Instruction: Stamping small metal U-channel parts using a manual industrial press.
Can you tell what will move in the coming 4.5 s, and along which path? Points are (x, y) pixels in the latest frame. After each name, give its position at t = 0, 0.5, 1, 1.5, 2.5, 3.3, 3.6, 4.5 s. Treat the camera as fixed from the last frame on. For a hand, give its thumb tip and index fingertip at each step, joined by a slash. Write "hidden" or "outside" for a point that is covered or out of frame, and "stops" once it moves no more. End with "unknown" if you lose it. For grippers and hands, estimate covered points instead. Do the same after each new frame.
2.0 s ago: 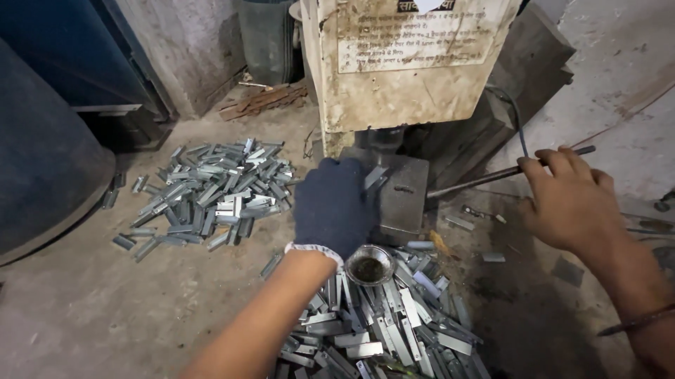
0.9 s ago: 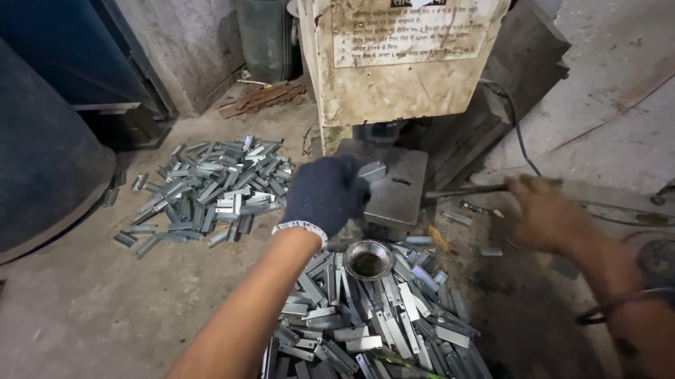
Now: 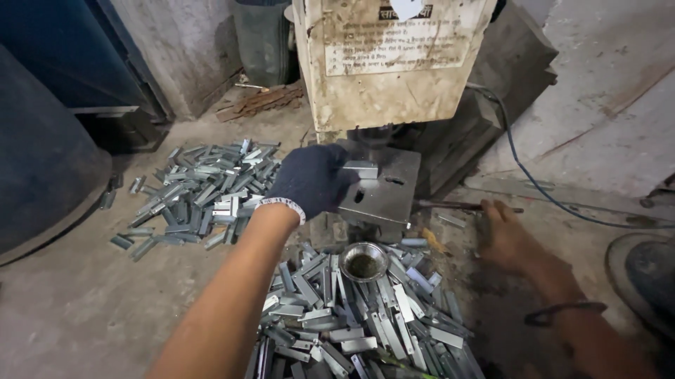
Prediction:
metal press lever: (470, 206) (464, 213) (496, 164) (496, 164) (486, 194) (467, 211) (487, 189) (497, 164)
small metal U-channel: (356, 171) (360, 169) (353, 175) (335, 188) (358, 171) (356, 171) (357, 175) (364, 186)
left hand: (353, 178)/(343, 171) (360, 175)/(345, 175) (352, 189)/(335, 154) (329, 173)/(321, 150) (362, 184)/(355, 166) (360, 176)/(346, 175) (364, 185)/(346, 176) (355, 183)/(347, 178)
right hand: (483, 249)/(484, 200) (474, 254)/(477, 210) (503, 201)/(508, 148) (500, 202)/(509, 153) (490, 230)/(498, 189) (479, 254)/(478, 211) (502, 219)/(501, 186) (482, 202)/(486, 157)

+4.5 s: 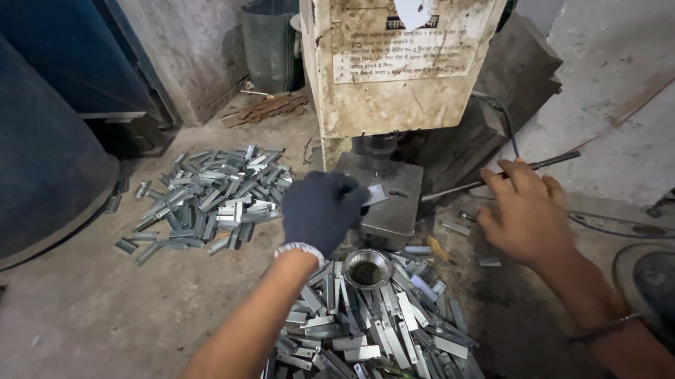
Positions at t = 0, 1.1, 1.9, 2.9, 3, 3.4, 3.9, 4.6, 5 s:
metal press lever: (501, 177) (478, 218) (506, 184) (511, 188) (511, 193) (508, 208) (522, 210) (512, 217) (516, 223)
manual press with cream cover: (389, 108) (389, 108) (389, 108) (398, 112) (393, 111) (394, 116) (407, 104) (393, 110) (393, 110)
small metal U-channel: (369, 197) (362, 184) (362, 186) (310, 166) (306, 164) (308, 166) (318, 157) (304, 171) (315, 283)
left hand: (361, 194)/(352, 188) (349, 183)/(346, 176) (357, 191)/(347, 192) (312, 179)/(310, 181) (308, 177)/(309, 180) (309, 175)/(313, 185) (316, 169)/(319, 176) (299, 189)/(308, 193) (299, 283)/(320, 277)
right hand: (486, 214)/(490, 170) (483, 256)/(489, 220) (523, 213)/(527, 173) (511, 201)/(522, 190) (510, 202)/(521, 190) (510, 211)/(521, 202) (523, 215)/(533, 209) (505, 230)/(526, 215) (519, 237)/(527, 217)

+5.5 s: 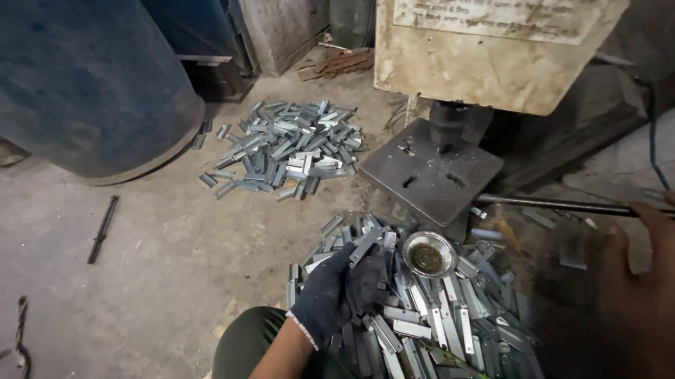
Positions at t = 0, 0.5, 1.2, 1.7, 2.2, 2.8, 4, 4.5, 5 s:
metal press lever: (591, 208) (593, 208) (617, 205) (621, 192) (633, 198) (617, 204) (572, 237) (553, 244) (555, 240)
small metal U-channel: hidden hidden hidden hidden hidden (365, 155) (432, 149) stops
left hand: (350, 249)/(375, 246) (365, 316)/(363, 308) (338, 231)/(333, 230) unknown
right hand: (613, 235)/(635, 205) (616, 236)/(638, 210) (614, 229)/(642, 200) (627, 222)/(666, 187) (648, 229)/outside (550, 216)/(563, 189) (539, 236)/(562, 242) (526, 244)/(537, 241) (525, 239)/(542, 242)

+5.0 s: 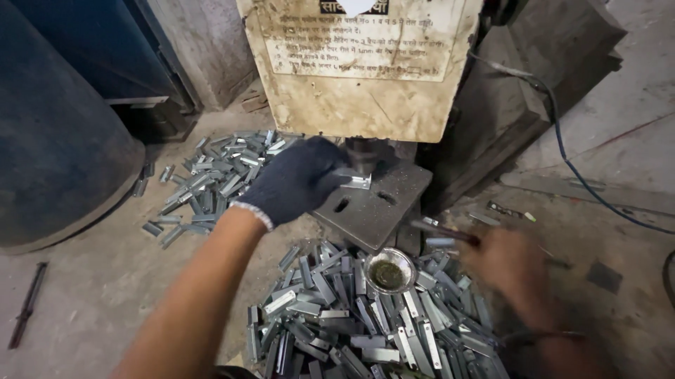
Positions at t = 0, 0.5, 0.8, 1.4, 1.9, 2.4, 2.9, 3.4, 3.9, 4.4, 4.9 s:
metal press lever: (485, 243) (528, 216) (529, 215) (509, 233) (493, 240) (473, 249) (521, 212) (522, 216) (521, 218) (497, 240) (473, 246)
small metal U-channel: (350, 179) (351, 190) (345, 194) (351, 186) (352, 182) (352, 186) (344, 187) (341, 192) (354, 187) (350, 187) (346, 187)
left hand: (346, 176)/(340, 168) (344, 205)/(333, 198) (346, 211)/(338, 215) (340, 197)/(334, 198) (341, 189)/(335, 189) (348, 191)/(343, 195) (340, 205)/(323, 169) (328, 198)/(313, 165) (370, 194)/(345, 169) (361, 196)/(341, 182) (361, 191)/(340, 187)
right hand: (459, 247)/(476, 246) (485, 223)/(509, 221) (485, 225)/(506, 221) (474, 239)/(493, 233) (468, 248)/(474, 242) (469, 246)/(485, 247) (485, 222)/(511, 220) (488, 226)/(505, 224) (482, 229)/(507, 226) (470, 247)/(476, 240) (450, 245)/(459, 254)

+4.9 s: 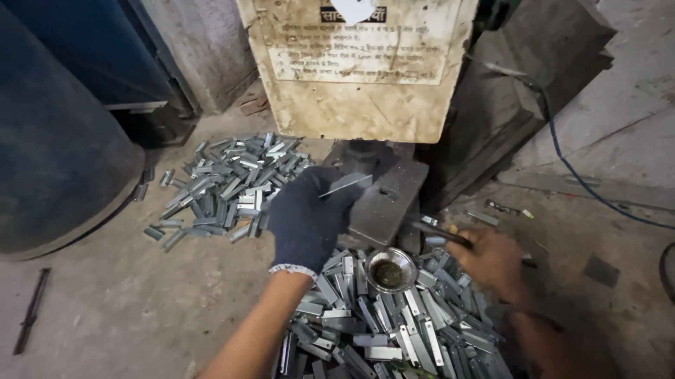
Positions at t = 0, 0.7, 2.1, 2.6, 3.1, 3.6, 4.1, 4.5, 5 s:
metal press lever: (472, 244) (518, 212) (510, 226) (491, 237) (477, 245) (490, 241) (513, 224) (511, 225) (523, 212)
small metal U-channel: (346, 186) (350, 189) (347, 193) (346, 178) (349, 175) (347, 175) (351, 194) (346, 196) (342, 264)
left hand: (361, 190)/(340, 187) (360, 195)/(342, 200) (343, 198)/(340, 204) (337, 181)/(333, 168) (343, 178)/(341, 167) (345, 178)/(340, 169) (355, 201)/(345, 197) (346, 201)/(331, 219) (319, 261)/(314, 273)
right hand: (450, 243)/(459, 252) (483, 223)/(505, 217) (478, 236)/(487, 236) (464, 244)/(473, 234) (452, 246)/(459, 249) (465, 247)/(474, 245) (482, 238)/(497, 232) (480, 237)/(494, 231) (484, 225)/(500, 214)

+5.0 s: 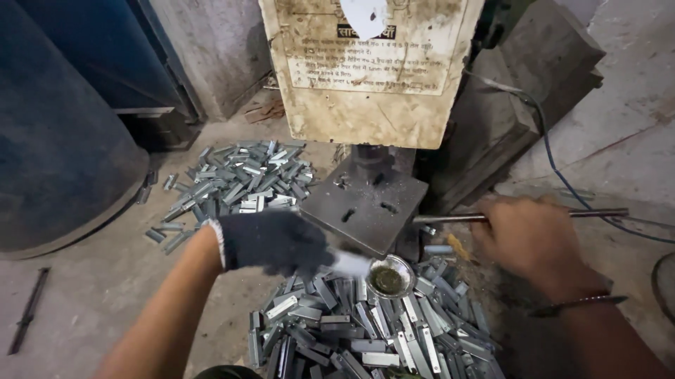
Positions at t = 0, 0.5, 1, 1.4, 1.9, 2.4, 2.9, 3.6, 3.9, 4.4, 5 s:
metal press lever: (520, 216) (517, 217) (520, 214) (517, 213) (518, 214) (519, 217) (521, 213) (519, 217) (496, 242) (489, 243) (470, 255)
small metal U-channel: hidden hidden hidden hidden (290, 180) (356, 192) (346, 176) (360, 200) (360, 195) (357, 183) (360, 181)
left hand: (325, 260)/(319, 272) (257, 206)/(232, 225) (394, 325)/(380, 328) (366, 335)/(359, 336) (274, 203)/(270, 193) (349, 204)/(336, 209) (350, 198)/(339, 199) (357, 218)/(341, 213) (354, 209)/(340, 208) (343, 179)/(338, 168) (349, 178)/(345, 168)
right hand: (482, 228)/(498, 218) (478, 230)/(495, 219) (479, 225)/(494, 214) (477, 226)/(493, 212) (478, 228)/(493, 215) (478, 230)/(492, 213) (478, 225)/(497, 217) (478, 228)/(489, 215) (467, 250)/(476, 241) (463, 250)/(471, 247) (445, 257)/(455, 254)

